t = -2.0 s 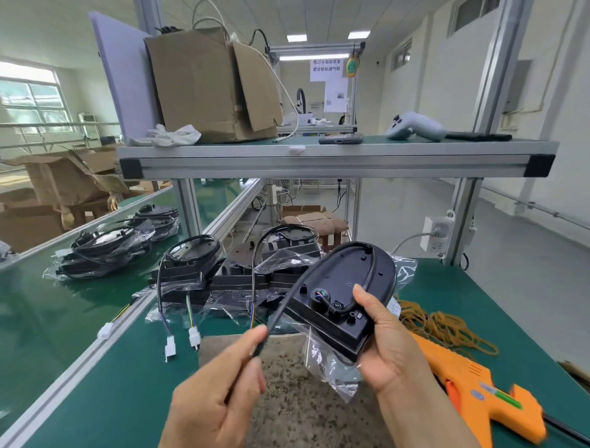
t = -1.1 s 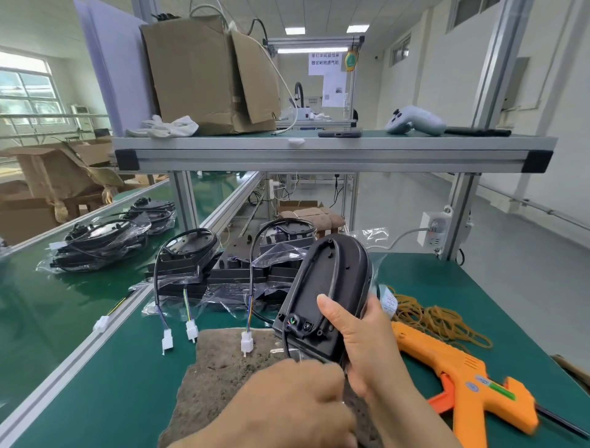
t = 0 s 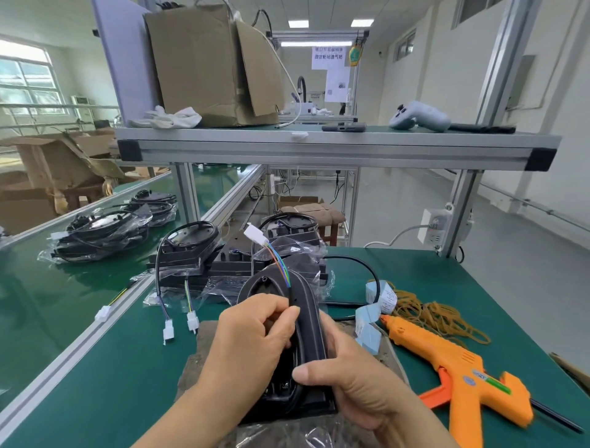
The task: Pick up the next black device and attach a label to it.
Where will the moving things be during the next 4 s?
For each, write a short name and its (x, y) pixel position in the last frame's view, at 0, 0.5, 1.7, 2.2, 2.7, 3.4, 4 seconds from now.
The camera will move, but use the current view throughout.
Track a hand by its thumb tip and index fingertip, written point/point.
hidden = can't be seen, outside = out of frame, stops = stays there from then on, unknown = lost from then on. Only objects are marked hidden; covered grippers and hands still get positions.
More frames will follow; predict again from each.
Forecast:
black and red lamp device with cable: (288, 344) (299, 384) (310, 400) stops
light blue label backing strip: (369, 325) (369, 325) (369, 350) (376, 350) (370, 351) (365, 354) (365, 356)
left hand: (295, 310)/(297, 320) (300, 349)/(298, 317) (341, 320)/(345, 313) (347, 329)/(360, 319) (347, 335)/(348, 330) (344, 340)/(357, 333) (341, 341)/(353, 333)
right hand: (293, 381)/(281, 315) (288, 412)/(284, 373) (351, 338)/(339, 324) (351, 338)/(347, 299) (356, 340)/(343, 314) (354, 343)/(334, 321) (355, 353)/(335, 321)

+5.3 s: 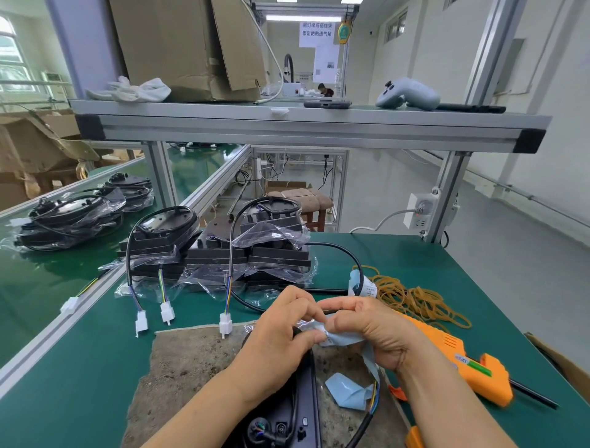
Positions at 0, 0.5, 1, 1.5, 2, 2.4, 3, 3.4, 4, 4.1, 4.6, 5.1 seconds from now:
black and red lamp device with cable: (284, 399) (284, 399) (284, 399) (284, 399) (276, 395) (279, 395) (270, 392) (270, 394) (255, 384) (253, 380) (242, 371) (237, 370)
light blue label backing strip: (352, 344) (352, 342) (356, 343) (356, 385) (360, 332) (360, 332) (360, 332) (360, 332) (360, 332) (360, 332) (365, 376) (375, 347)
small white label: (312, 325) (315, 321) (318, 319) (269, 341) (273, 361) (271, 362) (272, 365) (273, 365) (253, 352) (248, 346) (237, 337) (231, 337)
left hand: (322, 332)/(324, 321) (320, 329)/(319, 319) (317, 328)/(317, 327) (264, 339)/(253, 316) (263, 350)/(260, 330) (278, 346)/(261, 321) (276, 359)/(245, 330) (268, 347)/(223, 319) (253, 334)/(212, 305) (245, 330)/(209, 307) (233, 321)/(204, 302) (227, 320)/(201, 304)
right hand: (326, 332)/(311, 312) (326, 331)/(311, 310) (318, 326)/(313, 307) (312, 317)/(303, 304) (296, 335)/(286, 327) (291, 340)/(286, 327) (289, 342)/(308, 326) (274, 356)/(302, 338) (302, 357)/(321, 358) (303, 383)/(320, 374) (352, 347)/(376, 352) (329, 434)/(314, 392)

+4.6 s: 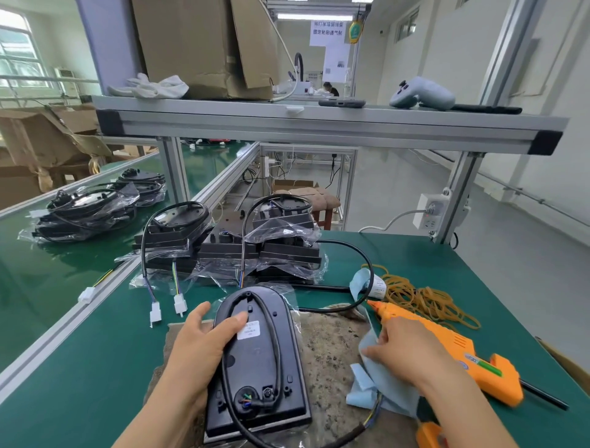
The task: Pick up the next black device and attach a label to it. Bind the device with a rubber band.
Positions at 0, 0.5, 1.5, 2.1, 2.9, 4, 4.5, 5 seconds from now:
black and red lamp device with cable: (258, 360) (253, 359) (275, 359) (272, 354) (309, 366) (399, 354) (428, 350) (458, 347)
light blue label backing strip: (376, 371) (392, 339) stops
small white label: (249, 330) (243, 329) (270, 330) (283, 321) hidden hidden hidden hidden
left hand: (246, 314)/(217, 295) (240, 313)/(214, 297) (265, 317)/(236, 285) (281, 308)/(223, 262) (291, 297)/(281, 260) (369, 237)/(369, 274) (413, 289)/(412, 293) (393, 263)/(394, 269)
right hand: (361, 343)/(386, 349) (339, 426)/(324, 386) (312, 304)/(302, 288) (263, 326)/(300, 273) (321, 384)/(276, 322) (382, 342)/(360, 294) unknown

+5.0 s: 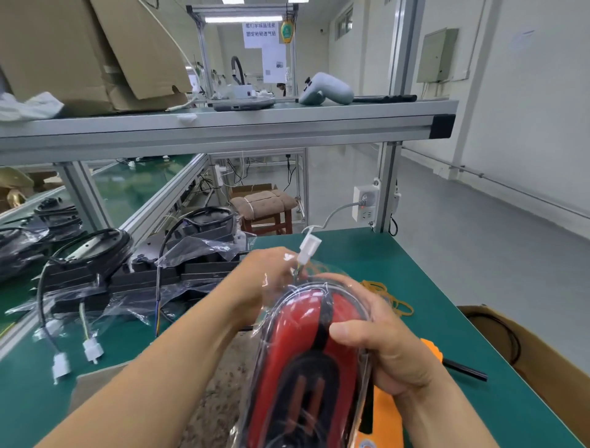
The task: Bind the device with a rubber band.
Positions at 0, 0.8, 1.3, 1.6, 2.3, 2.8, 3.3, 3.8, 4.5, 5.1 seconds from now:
black and red lamp device with cable: (306, 374) (254, 399) (236, 413) (242, 415) (253, 402) (255, 405) (224, 407) (211, 418) (204, 416) (214, 415)
tan rubber band: hidden (208, 316) (188, 290) (200, 315) (226, 370) (234, 362) (213, 324) (205, 333) (201, 339) (224, 340)
left hand: (308, 267)/(312, 273) (207, 315)/(185, 323) (101, 214)/(184, 251) (219, 351)/(260, 334) (184, 423)/(181, 432) (198, 394)/(179, 369) (204, 344)/(227, 333) (189, 357)/(222, 349) (192, 368)/(217, 353) (210, 350)/(220, 355)
right hand: (327, 336)/(303, 283) (254, 363)/(233, 312) (191, 402)/(202, 285) (178, 388)/(212, 296) (237, 384)/(230, 287) (243, 380)/(233, 311) (261, 323)/(234, 328) (234, 338)/(236, 347) (213, 317)/(208, 324) (253, 338)/(251, 348)

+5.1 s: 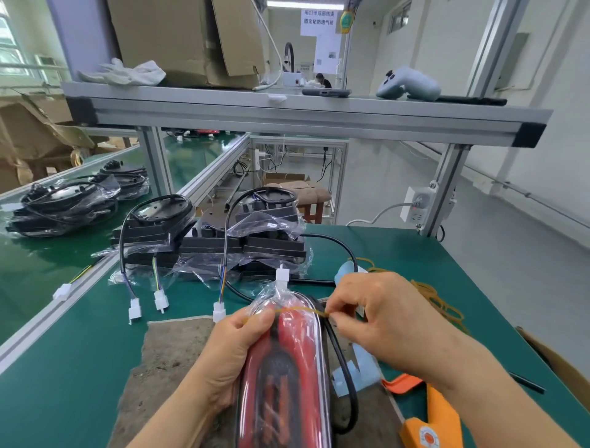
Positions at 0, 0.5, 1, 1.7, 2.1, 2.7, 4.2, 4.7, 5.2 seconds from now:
black and red lamp device with cable: (286, 374) (325, 365) (329, 357) (274, 291) (273, 285) (351, 278) (374, 335) (260, 371) (277, 363)
tan rubber band: (300, 309) (305, 283) (305, 278) (279, 340) (302, 335) (335, 328) (398, 420) (316, 436) (317, 432)
left hand: (288, 316)/(288, 323) (248, 289)/(289, 293) (272, 318)/(286, 260) (280, 316)/(252, 285) (296, 321)/(264, 304) (307, 271)/(321, 273) (311, 276)/(317, 284) (236, 325)/(253, 330) (134, 270)/(212, 292)
right hand: (329, 311)/(328, 320) (323, 272)/(293, 299) (325, 269)/(295, 295) (326, 285)/(307, 312) (243, 336)/(268, 279) (360, 254)/(353, 253) (404, 317)/(351, 294) (260, 357)/(248, 330) (272, 338)/(276, 331)

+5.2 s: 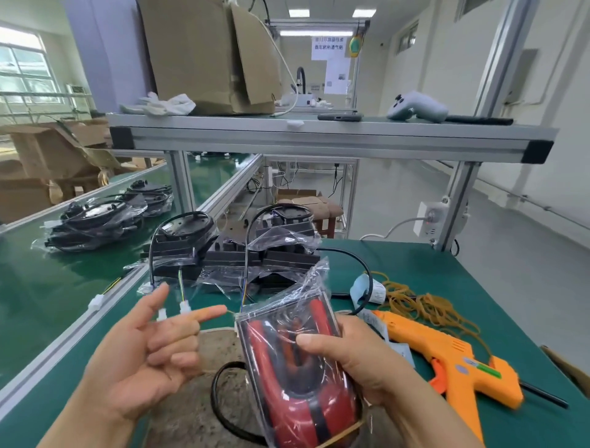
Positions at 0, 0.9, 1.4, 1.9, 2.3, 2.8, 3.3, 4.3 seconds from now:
black and red lamp device with cable: (300, 369) (265, 430) (311, 366) (307, 361) (280, 349) (282, 350) (285, 334) (280, 372)
tan rubber band: (339, 436) (303, 444) (347, 425) (332, 428) (288, 412) (290, 409) (285, 376) (278, 327)
tan rubber band: (232, 314) (273, 320) (293, 323) (295, 317) (281, 328) (281, 336) (280, 340) (280, 365)
left hand: (175, 279)/(239, 301) (355, 333)/(323, 404) (250, 351)/(258, 342) (251, 336)/(243, 314) (263, 353)/(258, 320) (264, 359)/(261, 325) (271, 354)/(259, 305) (240, 407)/(255, 361)
right hand: (295, 345)/(297, 339) (237, 364)/(227, 344) (299, 344)/(305, 322) (307, 328)/(305, 309) (317, 347)/(304, 298) (328, 320)/(307, 321) (317, 349)/(312, 297) (295, 419)/(300, 361)

